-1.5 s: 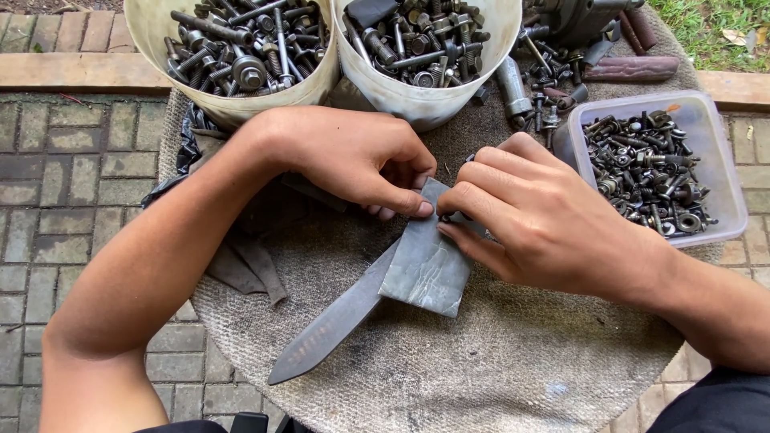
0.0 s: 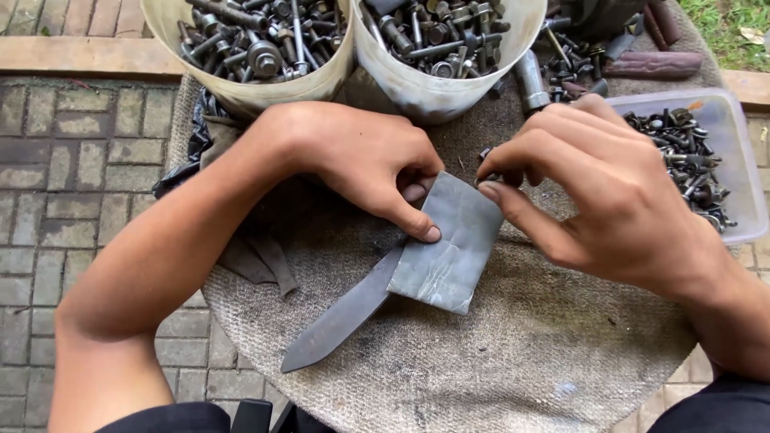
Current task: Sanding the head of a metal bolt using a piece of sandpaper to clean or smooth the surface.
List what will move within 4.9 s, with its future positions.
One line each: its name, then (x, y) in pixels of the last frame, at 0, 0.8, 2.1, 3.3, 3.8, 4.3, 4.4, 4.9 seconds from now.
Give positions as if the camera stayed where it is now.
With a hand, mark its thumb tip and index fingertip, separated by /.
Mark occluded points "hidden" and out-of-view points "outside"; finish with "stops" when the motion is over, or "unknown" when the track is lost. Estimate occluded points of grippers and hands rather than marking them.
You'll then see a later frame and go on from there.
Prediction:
folded gray sandpaper: (446, 243) (420, 285) (420, 285) (436, 248) (428, 252) stops
small metal bolt: (485, 180) hidden (579, 115) (481, 224) (451, 224) (444, 252) (444, 235) (450, 222)
left hand: (435, 241)/(394, 199) (487, 175)/(474, 146) (512, 230)/(485, 196) (457, 224)/(427, 199) (431, 232)/(401, 226) (433, 233)/(392, 237) stops
right hand: (480, 183)/(490, 168) (440, 270)/(442, 264) (603, 112)/(565, 114) (479, 233)/(473, 213) (444, 231)/(446, 214) (438, 250)/(443, 228) (435, 247)/(443, 230) (443, 248)/(447, 227)

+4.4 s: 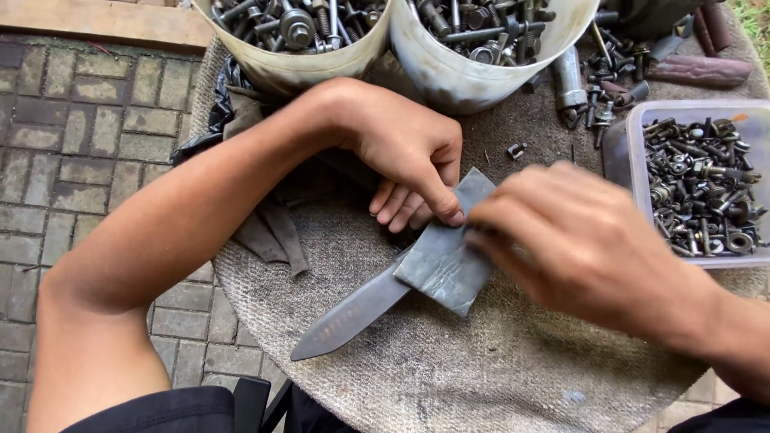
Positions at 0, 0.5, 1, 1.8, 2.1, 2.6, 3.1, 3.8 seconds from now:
folded gray sandpaper: (450, 249) (453, 247) (456, 246) (467, 240) (467, 240) (455, 246) (447, 250) (455, 248)
small metal bolt: (474, 229) (481, 215) (487, 202) (520, 168) (563, 168) (483, 214) (485, 209) (489, 202)
right hand: (464, 239)/(474, 223) (471, 242)/(477, 220) (474, 227)/(482, 211) (511, 181)/(520, 163) (576, 166)/(549, 162) (465, 219)/(484, 204) (465, 233)/(476, 223) (472, 213)/(483, 198)

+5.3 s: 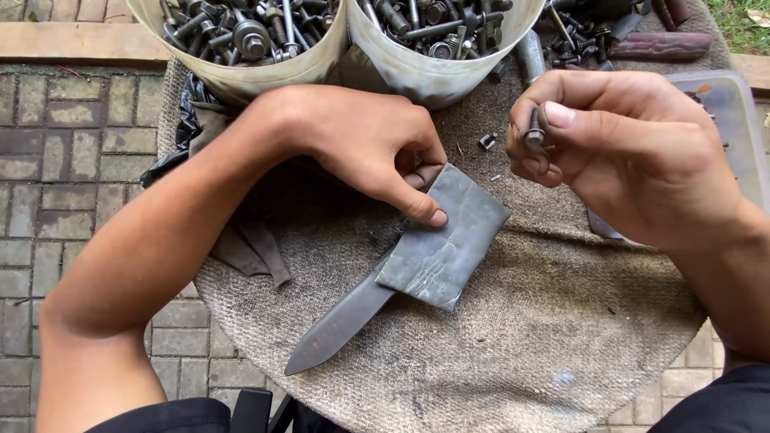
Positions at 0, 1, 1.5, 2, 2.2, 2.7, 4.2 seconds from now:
small metal bolt: (535, 130) (452, 203) (448, 206) (452, 192) (453, 187) (454, 188) (451, 211)
left hand: (441, 225)/(391, 189) (431, 252)/(377, 205) (424, 253)/(373, 218) (429, 246)/(385, 216) stops
right hand: (555, 116)/(523, 142) (443, 204)/(453, 189) (439, 212)/(447, 195) (442, 203)/(451, 193) (443, 206)/(451, 189) (443, 203)/(450, 188) (443, 217)/(445, 196)

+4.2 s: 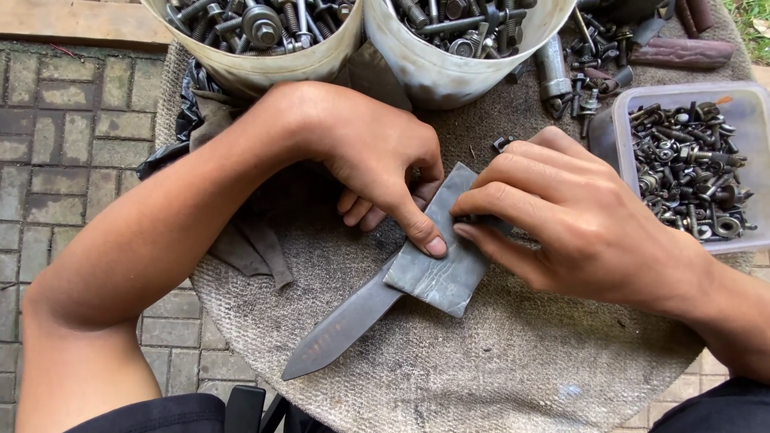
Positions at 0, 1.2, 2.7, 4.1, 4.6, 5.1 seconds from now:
small metal bolt: (464, 220) (467, 218) (472, 211) (454, 238) (457, 229) (453, 222)

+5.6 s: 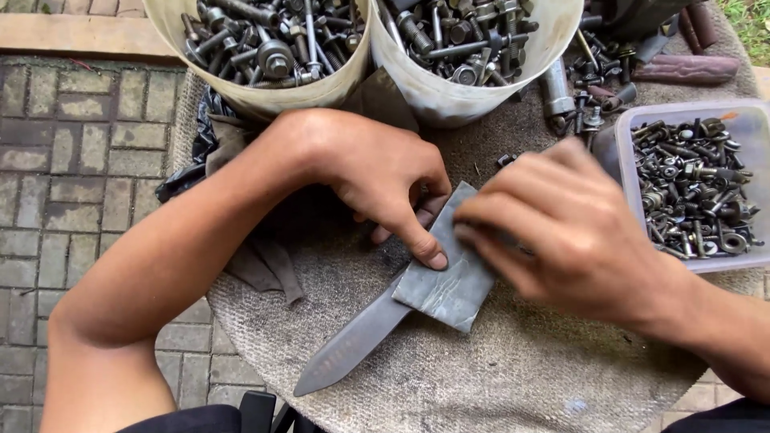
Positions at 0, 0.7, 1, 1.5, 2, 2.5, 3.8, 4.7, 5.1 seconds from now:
small metal bolt: (463, 224) (475, 212) (467, 227) (454, 252) (462, 226) (470, 201) hidden hidden (470, 204)
left hand: (438, 274)/(406, 239) (439, 271)/(408, 236) (439, 273)/(406, 239) (437, 275)/(405, 239) (439, 275)/(408, 242) (440, 275)/(405, 240) (440, 277)/(420, 226) (440, 277)/(421, 236) (441, 278)/(425, 237)
right hand: (453, 246)/(453, 226) (461, 237)/(463, 220) (452, 233)/(456, 217) (452, 251)/(452, 236) (451, 238)/(453, 223) (455, 221)/(460, 205) (449, 237)/(454, 220) (443, 227)/(455, 215) (451, 219)/(463, 208)

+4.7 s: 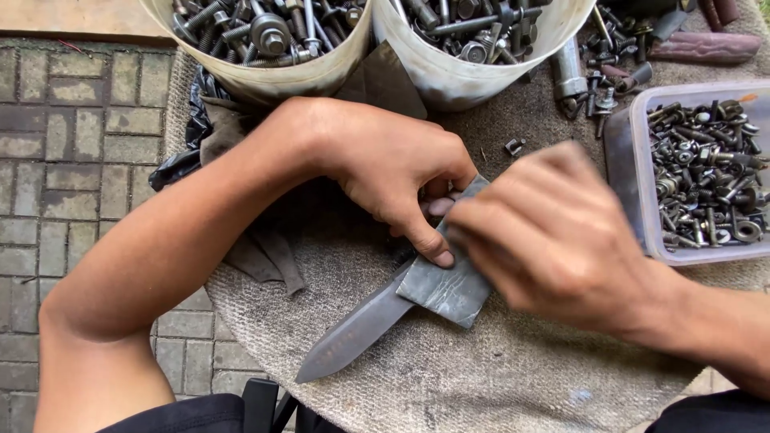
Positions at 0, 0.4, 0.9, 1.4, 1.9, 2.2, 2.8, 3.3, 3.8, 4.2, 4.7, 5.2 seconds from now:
folded gray sandpaper: (451, 261) (460, 258) (458, 258) (454, 261) (451, 262) (451, 263) (457, 260) (454, 259) (470, 252) (471, 254) (461, 255) (460, 260)
small metal bolt: hidden (478, 191) hidden hidden hidden hidden hidden hidden (547, 193) (533, 205) (478, 198) (483, 206)
left hand: (446, 267)/(426, 225) (447, 268)/(430, 225) (446, 267)/(426, 215) (447, 269)/(426, 212) (446, 270)/(424, 212) (445, 271)/(426, 214) (447, 270)/(427, 211) (445, 269)/(429, 213) (448, 269)/(427, 211) (447, 269)/(424, 200) (446, 269)/(429, 216) (447, 270)/(433, 225)
right hand: (449, 216)/(462, 203) (458, 207)/(471, 195) (462, 206)/(475, 194) (458, 211)/(481, 203) (451, 209)/(479, 205) (448, 218)/(470, 211) (461, 200)/(485, 196) (461, 206)/(487, 205) (562, 172)/(537, 188) (540, 183)/(526, 195) (462, 213)/(480, 198) (469, 220)/(475, 202)

